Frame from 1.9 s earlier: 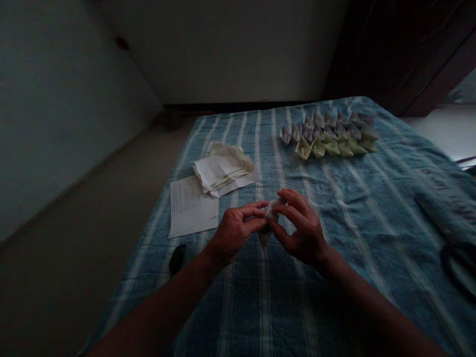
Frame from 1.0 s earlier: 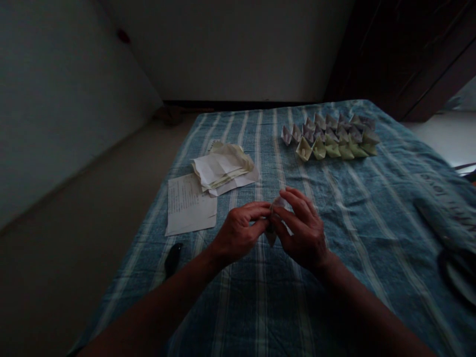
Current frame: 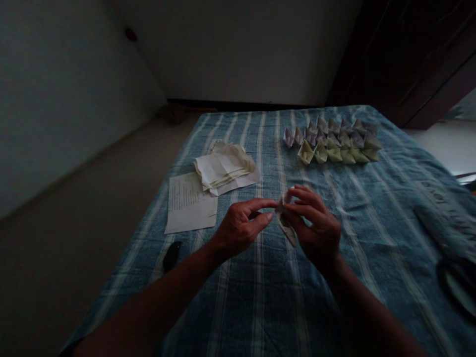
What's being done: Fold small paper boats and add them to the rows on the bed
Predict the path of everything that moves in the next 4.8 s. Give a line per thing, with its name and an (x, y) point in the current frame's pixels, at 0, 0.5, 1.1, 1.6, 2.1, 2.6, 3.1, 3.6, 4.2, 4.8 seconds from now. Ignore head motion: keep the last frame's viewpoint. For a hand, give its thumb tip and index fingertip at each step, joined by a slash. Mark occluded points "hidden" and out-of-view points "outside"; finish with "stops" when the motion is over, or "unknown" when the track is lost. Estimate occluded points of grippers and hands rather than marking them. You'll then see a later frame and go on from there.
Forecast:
white paper boat: (286, 220) (290, 216) (289, 219) (292, 223) (289, 219) (269, 213) (267, 214) (271, 217) stops
left hand: (273, 216)/(282, 207) (283, 220)/(284, 207) (284, 226)/(287, 214) (283, 230)/(290, 227) (279, 228)/(288, 227) (266, 222)/(272, 222) (254, 216)/(256, 206) (255, 216)/(261, 211) (257, 219)/(263, 214) (256, 217)/(262, 215)
right hand: (288, 211)/(283, 210) (291, 214)/(289, 209) (295, 218)/(291, 214) (294, 220)/(292, 219) (295, 215)/(287, 209) (279, 224)/(274, 217) (277, 223)/(274, 216) (280, 220)/(278, 212) stops

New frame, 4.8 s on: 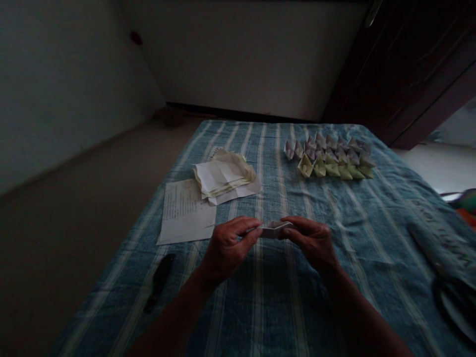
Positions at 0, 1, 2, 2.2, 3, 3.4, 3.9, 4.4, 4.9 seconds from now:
white paper boat: (274, 230) (267, 229) (269, 227) (270, 227) (265, 229) (263, 231) stops
left hand: (260, 230)/(266, 228) (259, 226)/(258, 225) (255, 220)/(252, 215) (254, 220)/(251, 216) (253, 220)/(250, 212) (253, 217)/(250, 208) (253, 216)/(249, 206) (256, 221)/(251, 208) (256, 221)/(251, 207)
right hand: (282, 232)/(280, 222) (280, 228)/(277, 235) (286, 224)/(285, 229) (286, 235)/(287, 231) (286, 241)/(284, 248) (281, 244)/(281, 253) (276, 259)/(270, 255) (276, 261)/(265, 249) (274, 260)/(262, 247)

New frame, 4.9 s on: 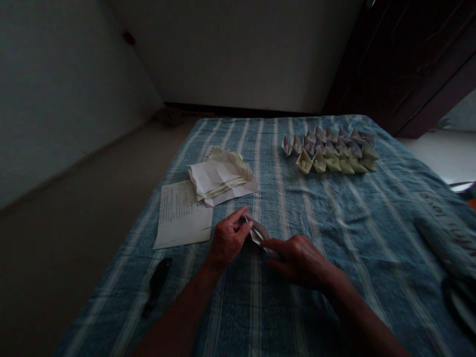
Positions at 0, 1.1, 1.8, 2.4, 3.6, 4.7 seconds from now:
white paper boat: (258, 233) (260, 230) (261, 229) (263, 232) (260, 221) (286, 164)
left hand: (253, 222)/(248, 207) (258, 235)/(253, 207) (257, 234)/(258, 207) (258, 228)/(254, 209) (249, 220)/(249, 214) (247, 224)/(246, 217)
right hand: (273, 262)/(261, 248) (268, 262)/(265, 258) (269, 262)/(267, 261) (270, 262)/(268, 251) (269, 241)/(267, 250) (288, 178)/(285, 181)

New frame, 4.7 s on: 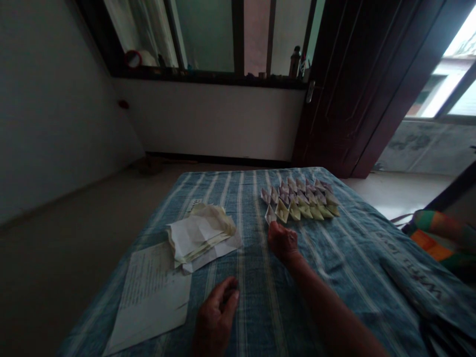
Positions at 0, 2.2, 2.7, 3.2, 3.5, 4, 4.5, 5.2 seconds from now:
right hand: (274, 230)/(272, 233) (271, 226)/(269, 227) (269, 270)/(267, 271) (279, 291)/(275, 295) (279, 291)/(277, 295) (279, 295)/(276, 296) (281, 298)/(276, 295) (281, 299)/(277, 293)

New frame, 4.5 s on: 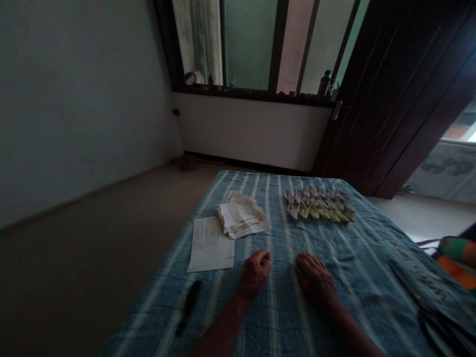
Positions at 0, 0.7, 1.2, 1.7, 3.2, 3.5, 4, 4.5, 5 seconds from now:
right hand: (298, 267)/(294, 266) (298, 268)/(294, 265) (299, 268)/(295, 266) (299, 267)/(295, 266) (297, 262)/(295, 265) (297, 262)/(295, 264) (298, 261)/(295, 264) (298, 263)/(295, 265) (296, 257)/(297, 265)

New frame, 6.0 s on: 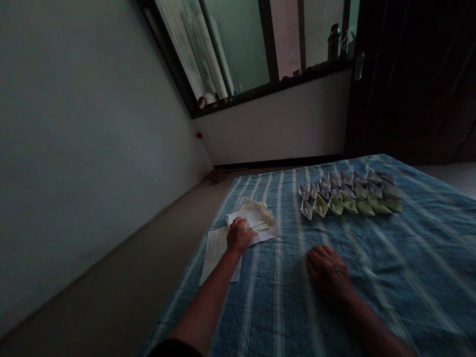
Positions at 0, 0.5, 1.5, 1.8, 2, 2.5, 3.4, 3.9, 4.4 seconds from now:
creased white paper sheet: (246, 220) (246, 220) (244, 213) (295, 240) (300, 246) (302, 261) (299, 259) (300, 252) (308, 246)
left hand: (249, 231)/(248, 221) (252, 229)/(250, 218) (249, 219)/(252, 224) (309, 264)/(311, 268) (287, 242)/(288, 240) (285, 234)/(286, 233) (283, 234)/(284, 235) (282, 231)/(281, 229) (292, 243)/(281, 221)
right hand: (309, 258)/(309, 267) (308, 258)/(308, 266) (308, 256)/(307, 263) (312, 245)/(313, 240) (317, 241)/(319, 233) (323, 239)/(326, 232) (322, 238)/(324, 232) (320, 245)/(324, 227) (326, 237)/(334, 225)

